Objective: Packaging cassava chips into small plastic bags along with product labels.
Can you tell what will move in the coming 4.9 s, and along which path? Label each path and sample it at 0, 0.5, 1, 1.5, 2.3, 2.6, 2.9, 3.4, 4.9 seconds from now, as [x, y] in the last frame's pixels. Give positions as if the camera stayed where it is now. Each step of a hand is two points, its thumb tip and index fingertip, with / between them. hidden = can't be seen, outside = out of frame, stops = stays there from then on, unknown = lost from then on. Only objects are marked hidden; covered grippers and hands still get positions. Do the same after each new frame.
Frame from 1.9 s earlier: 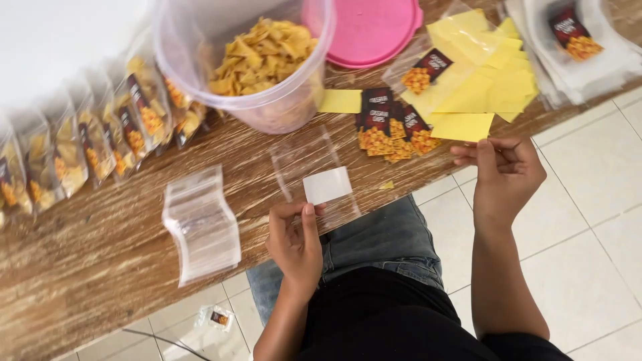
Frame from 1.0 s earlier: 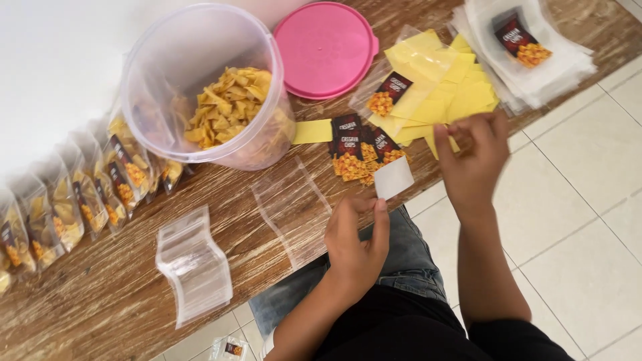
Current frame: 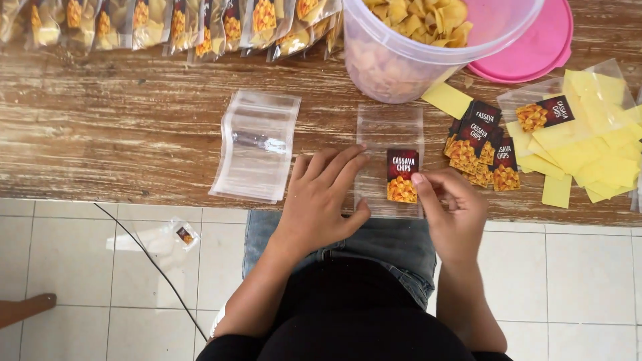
cassava chips label sticker: [402, 175] [391, 177] [388, 176] [388, 176] [386, 179] [386, 179] [386, 179] [386, 179] [418, 152]
left hand: [361, 196]/[371, 158] [369, 203]/[363, 160] [367, 207]/[370, 162] [367, 208]/[371, 165] [368, 209]/[368, 162] [368, 210]/[367, 163] [368, 212]/[367, 162] [367, 215]/[367, 166] [353, 199]/[369, 180]
right hand: [415, 178]/[413, 180] [401, 174]/[399, 179] [399, 173]/[400, 179] [402, 171]/[403, 181] [381, 186]/[416, 163] [380, 172]/[425, 148] [400, 146]/[439, 129] [398, 173]/[448, 151] [399, 183]/[390, 187]

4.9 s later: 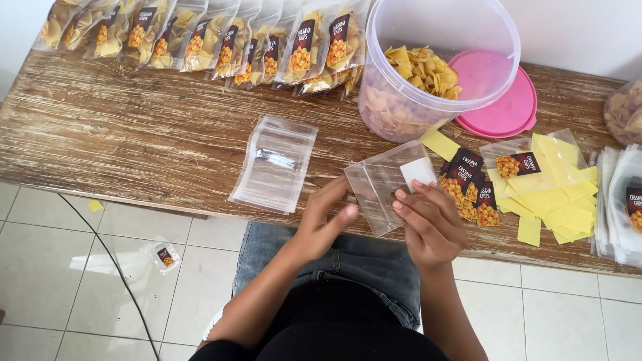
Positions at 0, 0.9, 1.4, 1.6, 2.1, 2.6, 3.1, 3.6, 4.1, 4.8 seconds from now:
clear zip pouch: [393, 186] [389, 185] [389, 186] [385, 178] [376, 169] [374, 166] [373, 166] [379, 170] [381, 175] [369, 171]
cassava chips label sticker: [418, 175] [388, 176] [389, 178] [385, 169] [377, 158] [375, 157] [374, 158] [381, 158] [391, 161] [374, 155]
left hand: [363, 207]/[376, 195] [376, 209]/[363, 216] [374, 212]/[365, 220] [371, 209]/[366, 218] [373, 201]/[368, 199] [368, 198]/[366, 201] [367, 196]/[366, 201] [369, 196]/[369, 203] [360, 196]/[360, 159] [344, 190]/[347, 163]
right hand: [399, 203]/[392, 205] [371, 218]/[370, 210] [375, 219]/[372, 212] [367, 214]/[368, 199] [372, 199]/[370, 191] [374, 195]/[371, 188] [375, 194]/[371, 186] [371, 188]/[376, 179] [374, 193]/[371, 192] [381, 197]/[384, 204]

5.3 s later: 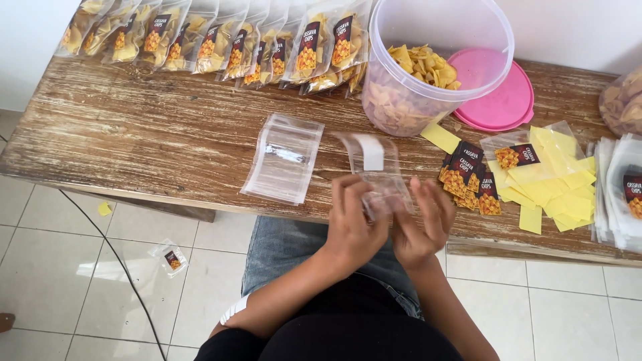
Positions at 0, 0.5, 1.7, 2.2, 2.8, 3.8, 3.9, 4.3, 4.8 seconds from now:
clear zip pouch: [376, 173] [408, 199] [424, 228] [413, 244] [379, 210] [374, 209] stops
cassava chips label sticker: [371, 152] [393, 183] [398, 219] [385, 226] [373, 232] stops
left hand: [376, 199]/[373, 190] [441, 281]/[438, 230] [377, 200]/[379, 193] [414, 275]/[397, 251] [390, 177]/[418, 186] [384, 172]/[414, 182] stops
right hand: [389, 194]/[385, 199] [411, 225]/[409, 209] [428, 248]/[430, 229] [408, 266]/[399, 240] [454, 89]/[451, 80] [441, 94]/[423, 81] [443, 101]/[426, 84] [448, 99]/[438, 95] [447, 105]/[429, 100]

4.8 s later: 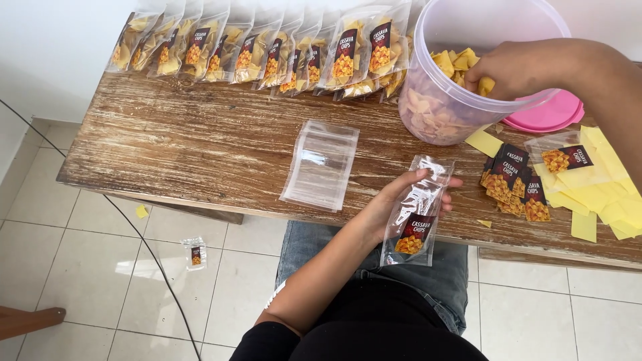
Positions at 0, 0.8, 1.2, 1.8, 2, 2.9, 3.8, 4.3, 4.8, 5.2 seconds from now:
clear zip pouch: [417, 212] [418, 212] [420, 211] [421, 221] [420, 223] [420, 227] [414, 216] stops
handful of cassava chips: [485, 85] [500, 49] [508, 90] [462, 172] [458, 180] [416, 230] [408, 226] stops
left hand: [426, 173]/[459, 184] [427, 175]/[461, 185] [427, 187]/[456, 188] [428, 204]/[452, 203] [431, 206]/[457, 201] [425, 209]/[461, 209] [409, 201]/[454, 191] [410, 202]/[446, 197] stops
right hand: [492, 103]/[471, 99] [499, 62]/[495, 38] [501, 102]/[514, 71] [466, 189]/[450, 170] [462, 188]/[448, 178] [468, 199]/[434, 193] [472, 90]/[427, 61] [462, 86]/[441, 64] [471, 78]/[461, 73] [470, 71]/[465, 69]

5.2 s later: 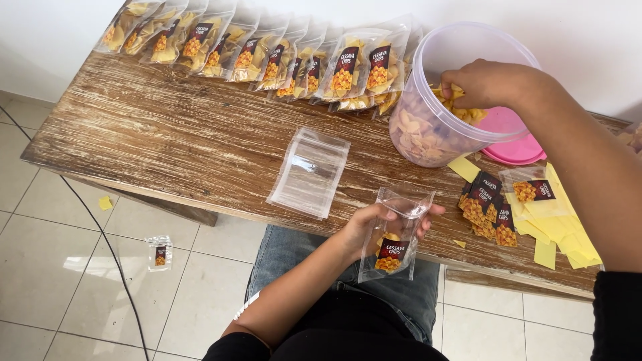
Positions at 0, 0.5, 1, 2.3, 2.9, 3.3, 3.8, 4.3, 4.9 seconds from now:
clear zip pouch: [396, 235] [395, 235] [396, 235] [396, 239] [395, 240] [395, 237] [400, 237] [402, 232] [392, 222]
cassava chips label sticker: [390, 255] [390, 255] [390, 256] [392, 258] [390, 258] [391, 257] [392, 257] [390, 248] [380, 238]
handful of cassava chips: [452, 93] [456, 85] [451, 97] [425, 197] [429, 197] [415, 210] [399, 239] [401, 232] [388, 224]
left hand: [395, 217]/[431, 214] [396, 217]/[436, 213] [395, 217]/[435, 215] [407, 228]/[438, 216] [405, 231]/[440, 212] [404, 229]/[430, 223] [404, 229]/[442, 222] [412, 220]/[443, 217] [395, 214]/[431, 207]
right hand: [456, 104]/[451, 101] [455, 80]/[448, 82] [456, 110]/[437, 95] [438, 214]/[425, 197] [440, 208]/[431, 200] [432, 216]/[414, 211] [484, 84]/[473, 87] [448, 116]/[434, 77] [461, 121]/[451, 112]

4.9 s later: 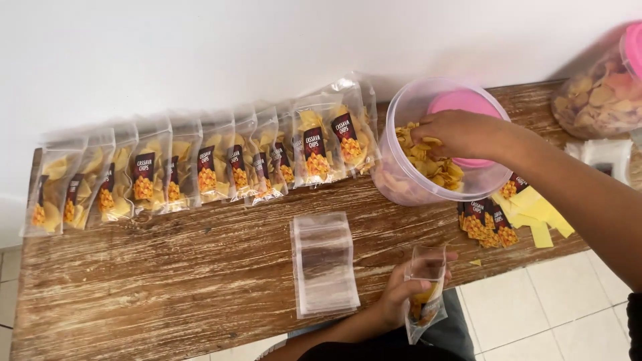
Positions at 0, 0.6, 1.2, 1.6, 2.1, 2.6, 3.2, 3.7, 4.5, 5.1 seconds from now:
clear zip pouch: [426, 291] [437, 284] [436, 277] [430, 270] [430, 276] [425, 275] [433, 266] [446, 264] [431, 265] [432, 265]
cassava chips label sticker: [424, 312] [444, 302] [444, 297] [437, 291] [435, 294] [431, 294] [439, 289] [450, 286] [439, 287] [441, 286]
handful of cassava chips: [424, 295] [439, 281] [438, 275] [433, 272] [433, 279] [428, 276] hidden hidden hidden hidden
handful of cassava chips: hidden [470, 127] [493, 153] [472, 241] [464, 247] [463, 260] [433, 260] [447, 272] [431, 271] [433, 271]
left hand: [429, 287]/[452, 260] [437, 267]/[456, 244] [433, 262]/[451, 234] [430, 265]/[451, 238] [433, 279]/[454, 245] [427, 269]/[443, 239] [435, 262]/[452, 227] [454, 267]/[462, 232] [430, 269]/[448, 228] [431, 269]/[449, 229]
right hand: [437, 155]/[425, 148] [469, 135]/[459, 127] [494, 153]/[504, 139] [479, 244]/[479, 234] [475, 249]/[469, 242] [468, 250]/[460, 250] [514, 189]/[510, 190] [464, 147]/[438, 139] [461, 149]/[443, 137] [437, 160]/[425, 138]

